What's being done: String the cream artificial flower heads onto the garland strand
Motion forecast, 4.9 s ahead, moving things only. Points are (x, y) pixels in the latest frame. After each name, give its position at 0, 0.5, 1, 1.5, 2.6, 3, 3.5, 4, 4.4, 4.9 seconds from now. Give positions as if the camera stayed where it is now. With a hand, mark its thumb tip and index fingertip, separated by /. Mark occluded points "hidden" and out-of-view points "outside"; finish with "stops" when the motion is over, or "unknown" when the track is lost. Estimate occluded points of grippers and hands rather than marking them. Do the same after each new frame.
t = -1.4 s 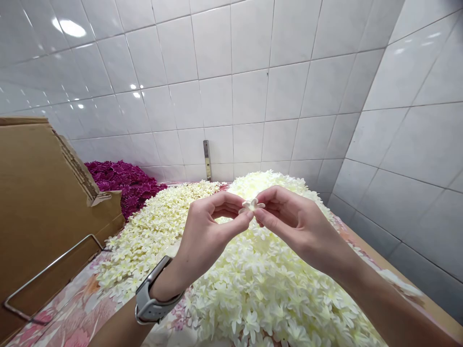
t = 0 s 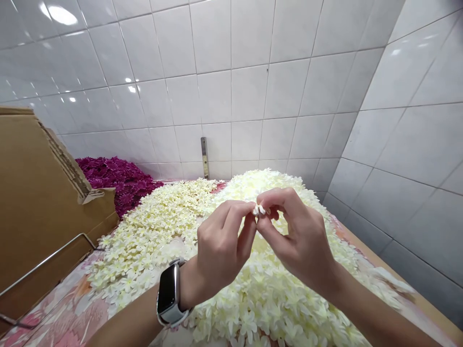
small stack of cream flower heads: (258, 210) (254, 202) (258, 202) (246, 202) (252, 208) (247, 203) (254, 205) (252, 204) (247, 203) (248, 206)
left hand: (253, 215)/(261, 216) (258, 205)/(258, 211) (263, 209)/(266, 216) (252, 201)/(246, 211) (259, 208)/(255, 217) (252, 202)/(252, 209) (258, 205)/(258, 212) (256, 205)/(254, 214) stops
right hand: (261, 215)/(264, 218) (260, 209)/(265, 203) (264, 205)/(266, 208) (258, 195)/(258, 199) (252, 212)/(256, 212) (266, 187)/(272, 182) (257, 203)/(259, 208) (251, 207)/(255, 212) (276, 181)/(283, 191) (274, 184)/(276, 183)

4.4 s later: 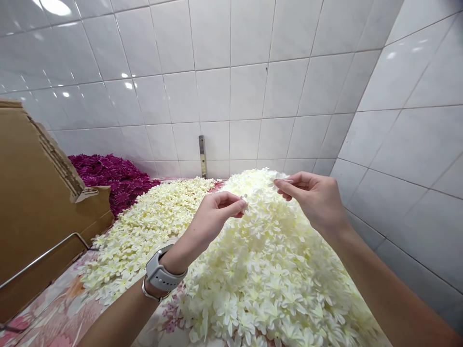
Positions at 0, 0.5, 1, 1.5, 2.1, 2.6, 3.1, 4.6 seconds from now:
right hand: (274, 181)/(281, 191) (272, 184)/(274, 182) (256, 198)/(260, 204) (247, 211)/(249, 211) (263, 188)/(265, 187) (252, 203)/(255, 212) (268, 183)/(280, 190) (252, 196)/(257, 212)

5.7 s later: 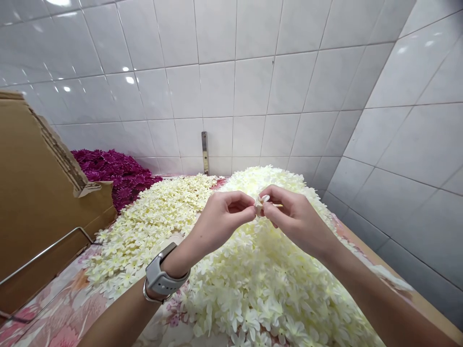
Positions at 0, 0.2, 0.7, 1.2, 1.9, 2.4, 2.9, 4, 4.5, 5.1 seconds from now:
small stack of cream flower heads: (260, 203) (261, 204) (252, 202) (252, 201) (248, 201) (252, 201) (260, 199) (240, 206) (255, 198) (251, 196)
cream flower head: hidden hidden (282, 183) (290, 179) (290, 175) hidden hidden hidden hidden hidden
left hand: (257, 213)/(262, 217) (258, 215)/(261, 221) (255, 209)/(255, 214) (255, 208)/(254, 213) (250, 205)/(250, 212) (260, 203)/(258, 210) (262, 203)/(263, 211) (241, 209)/(239, 214) (257, 199)/(258, 200) (254, 195)/(251, 196)
right hand: (267, 205)/(264, 212) (267, 205)/(264, 212) (278, 183)/(281, 191) (278, 181)/(290, 188) (284, 178)/(300, 191) (270, 190)/(270, 194) (264, 204)/(262, 202) (267, 190)/(263, 187) (251, 203)/(261, 214) (264, 190)/(268, 178)

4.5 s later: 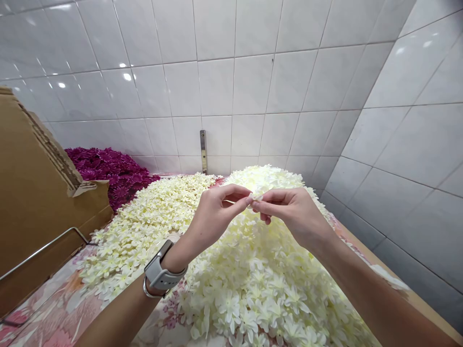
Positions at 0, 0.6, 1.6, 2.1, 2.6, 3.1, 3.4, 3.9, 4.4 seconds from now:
left hand: (256, 199)/(257, 200) (252, 195)/(249, 196) (258, 197)/(248, 199) (260, 202)/(256, 201) (261, 203)/(257, 196) (260, 198)/(264, 206) (255, 196)/(256, 201) (252, 196)/(253, 205) (232, 201)/(233, 184)
right hand: (250, 203)/(259, 215) (263, 190)/(266, 178) (274, 185)/(266, 185) (256, 200)/(253, 207) (257, 194)/(262, 205) (258, 197)/(255, 200) (256, 203)/(265, 207) (295, 176)/(301, 183) (278, 183)/(270, 178)

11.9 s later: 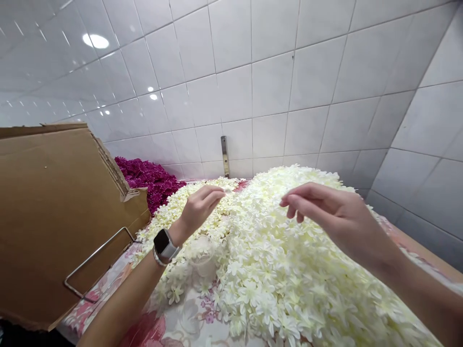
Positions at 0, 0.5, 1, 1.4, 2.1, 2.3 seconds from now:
small stack of cream flower heads: (223, 194) (298, 199) (301, 197) (300, 202) (299, 203) (295, 204)
left hand: (223, 199)/(225, 199) (285, 210)/(288, 196) (299, 204)/(306, 204) (296, 210)/(303, 213) (297, 210)/(311, 216) (293, 208)/(303, 212)
right hand: (290, 199)/(283, 208) (304, 203)/(294, 200) (306, 202)/(298, 190) (301, 208)/(308, 207) (299, 209)/(295, 205) (300, 208)/(297, 212)

